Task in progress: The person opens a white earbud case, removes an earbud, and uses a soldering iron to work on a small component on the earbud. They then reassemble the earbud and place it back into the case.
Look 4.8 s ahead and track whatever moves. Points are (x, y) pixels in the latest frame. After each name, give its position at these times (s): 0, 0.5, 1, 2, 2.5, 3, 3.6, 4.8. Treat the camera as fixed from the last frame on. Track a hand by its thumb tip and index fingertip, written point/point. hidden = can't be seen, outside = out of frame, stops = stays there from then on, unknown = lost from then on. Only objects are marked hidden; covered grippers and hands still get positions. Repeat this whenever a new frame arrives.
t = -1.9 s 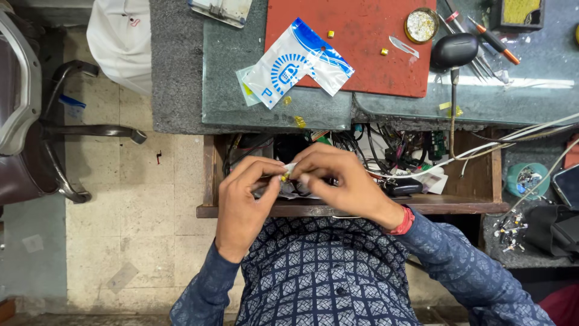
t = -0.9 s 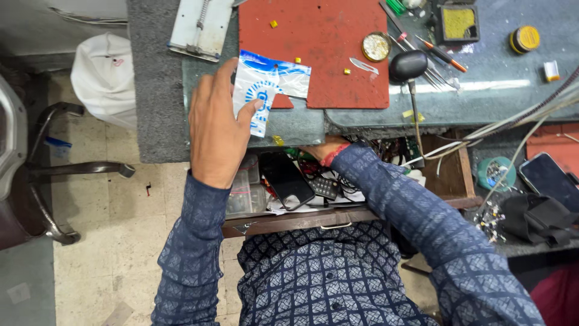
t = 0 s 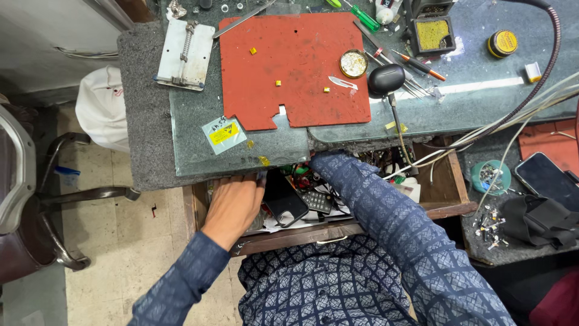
white earbud case: hidden hidden hidden hidden hidden (320, 41) (306, 96) (289, 90)
white earbud: hidden hidden hidden hidden hidden hidden (316, 104) (349, 75)
left hand: (266, 183)/(252, 193) (278, 114)/(273, 101) (283, 106)/(277, 91) (293, 161)/(304, 148) unknown
right hand: (268, 154)/(265, 146) (277, 164)/(274, 157) (276, 204)/(281, 172) (351, 192)/(353, 178) (356, 191)/(359, 179) (416, 154)/(409, 145) (318, 91)/(310, 77) (359, 78)/(351, 69)

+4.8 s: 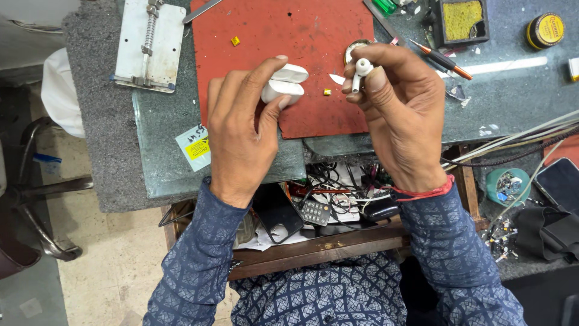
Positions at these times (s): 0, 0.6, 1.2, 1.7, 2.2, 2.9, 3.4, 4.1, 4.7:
white earbud case: (285, 86) (278, 83) (278, 69) stops
white earbud: (361, 72) (356, 82) (320, 92) (312, 93) stops
white earbud case: hidden hidden hidden hidden hidden hidden (421, 211) (315, 110) (298, 96)
left hand: (289, 99)/(280, 60) (272, 92)/(273, 63) (253, 78)/(255, 60) (257, 89)/(259, 76) (261, 106)/(278, 80) (272, 95)/(288, 80) (341, 126)/(348, 112) (311, 123)/(305, 87) (295, 116)/(260, 84)
right hand: (374, 74)/(363, 60) (375, 80)/(359, 80) (327, 92)/(330, 80) (430, 107)/(423, 96) (424, 209)/(409, 183) (405, 180)/(401, 167) (442, 216)/(439, 202) (340, 115)/(340, 84) (326, 107)/(333, 87)

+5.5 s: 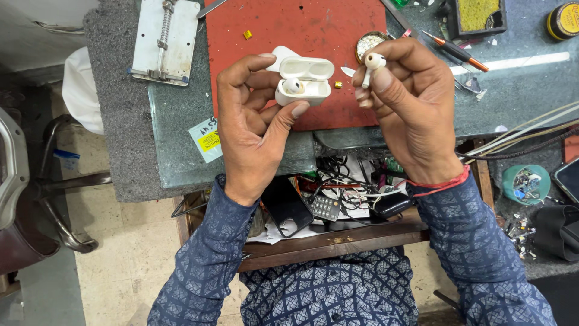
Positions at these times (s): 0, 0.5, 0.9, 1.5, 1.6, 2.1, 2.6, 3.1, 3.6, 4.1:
white earbud case: (305, 82) (306, 86) (303, 86) (224, 61) (224, 60) (222, 59) stops
white earbud: (373, 65) (368, 71) (364, 79) (344, 95) (341, 97) (337, 99) (348, 97) (346, 105) stops
left hand: (304, 104)/(267, 67) (304, 107)/(272, 75) (301, 106)/(267, 65) (226, 66)/(208, 41) (225, 66)/(205, 39) (228, 66)/(196, 32) (330, 126)/(324, 107) (330, 134)/(321, 115) (328, 135)/(319, 119) (329, 136)/(318, 122)
right hand: (378, 74)/(375, 66) (373, 82)/(374, 64) (365, 90)/(371, 71) (347, 106)/(351, 88) (346, 109)/(350, 89) (339, 113)/(345, 87) (349, 109)/(359, 89) (350, 117)/(364, 99) (350, 117)/(367, 105) (351, 119)/(367, 107)

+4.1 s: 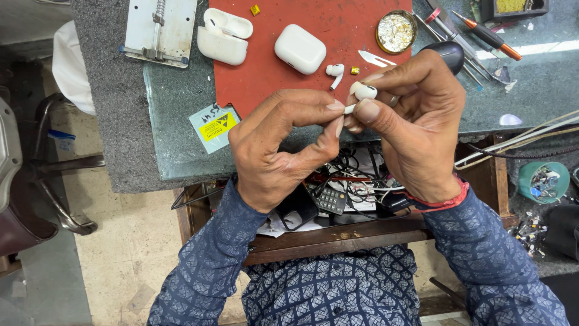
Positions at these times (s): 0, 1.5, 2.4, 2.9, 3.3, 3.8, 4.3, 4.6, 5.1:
white earbud: (362, 94) (372, 105) (368, 105) (369, 109) (367, 107) (365, 100) (312, 111) (301, 113) (324, 116)
steel scalpel blade: (376, 60) (376, 60) (376, 60) (376, 60) (376, 60) (376, 60) (376, 60) (376, 60) (380, 47)
left hand: (342, 124)/(332, 108) (345, 123)/(339, 102) (353, 120)/(337, 100) (353, 126)/(338, 114) (352, 126)/(336, 114) (352, 112)/(333, 97) (309, 129)/(304, 114) (299, 131)/(296, 118) (320, 133)/(316, 116)
right hand: (367, 105)/(385, 92) (375, 111)/(384, 83) (371, 108)/(391, 89) (373, 113)/(395, 98) (372, 108)/(393, 91) (371, 107)/(395, 80) (421, 62)/(416, 63) (400, 67)/(403, 59) (380, 77)/(383, 67)

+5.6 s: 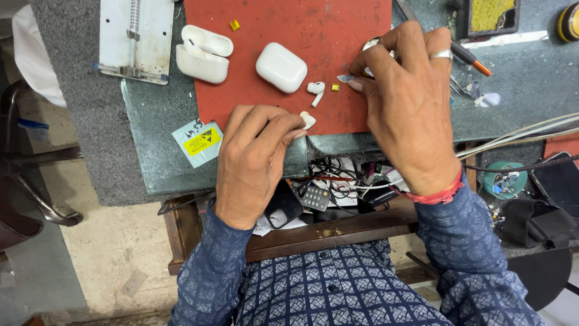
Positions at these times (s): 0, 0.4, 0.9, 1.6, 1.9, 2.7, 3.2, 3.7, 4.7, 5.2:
steel scalpel blade: (350, 80) (350, 80) (344, 87) (320, 126) (319, 125) (320, 126) (320, 126) hidden hidden hidden
right hand: (359, 78)/(360, 73) (372, 75)/(361, 72) (362, 91)/(357, 79) (332, 128)/(330, 119) (333, 129)/(332, 122) (334, 130)/(333, 123) (333, 128)/(331, 121) (333, 130)/(327, 122) (338, 130)/(329, 125) (335, 133)/(330, 126)

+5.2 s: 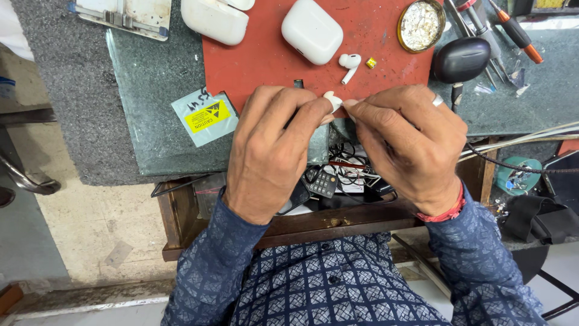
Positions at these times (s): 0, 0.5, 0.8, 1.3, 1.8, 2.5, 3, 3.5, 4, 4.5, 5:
white earbud: (332, 101) (331, 102) (329, 104) (328, 103) (333, 111) (343, 150) (345, 155) (347, 156) (342, 152) (347, 146) (346, 159)
steel scalpel blade: hidden (342, 102) (341, 103) (350, 102) (360, 96) (374, 85) stops
left hand: (322, 120)/(325, 100) (314, 129)/(324, 106) (315, 127)/(321, 107) (315, 125)/(316, 109) (316, 128)/(315, 113) (331, 158)/(322, 141) (337, 165)/(335, 148) (342, 165)/(341, 155) (339, 159)/(338, 154) (342, 161)/(346, 131) (338, 167)/(334, 146)
right hand: (356, 112)/(354, 103) (354, 108)/(354, 99) (352, 111)/(353, 100) (363, 109)/(363, 99) (347, 125)/(349, 84) (354, 154)/(356, 137) (357, 157)/(360, 140) (357, 162)/(362, 148) (349, 158)/(356, 149) (362, 135)/(360, 129) (356, 167)/(364, 152)

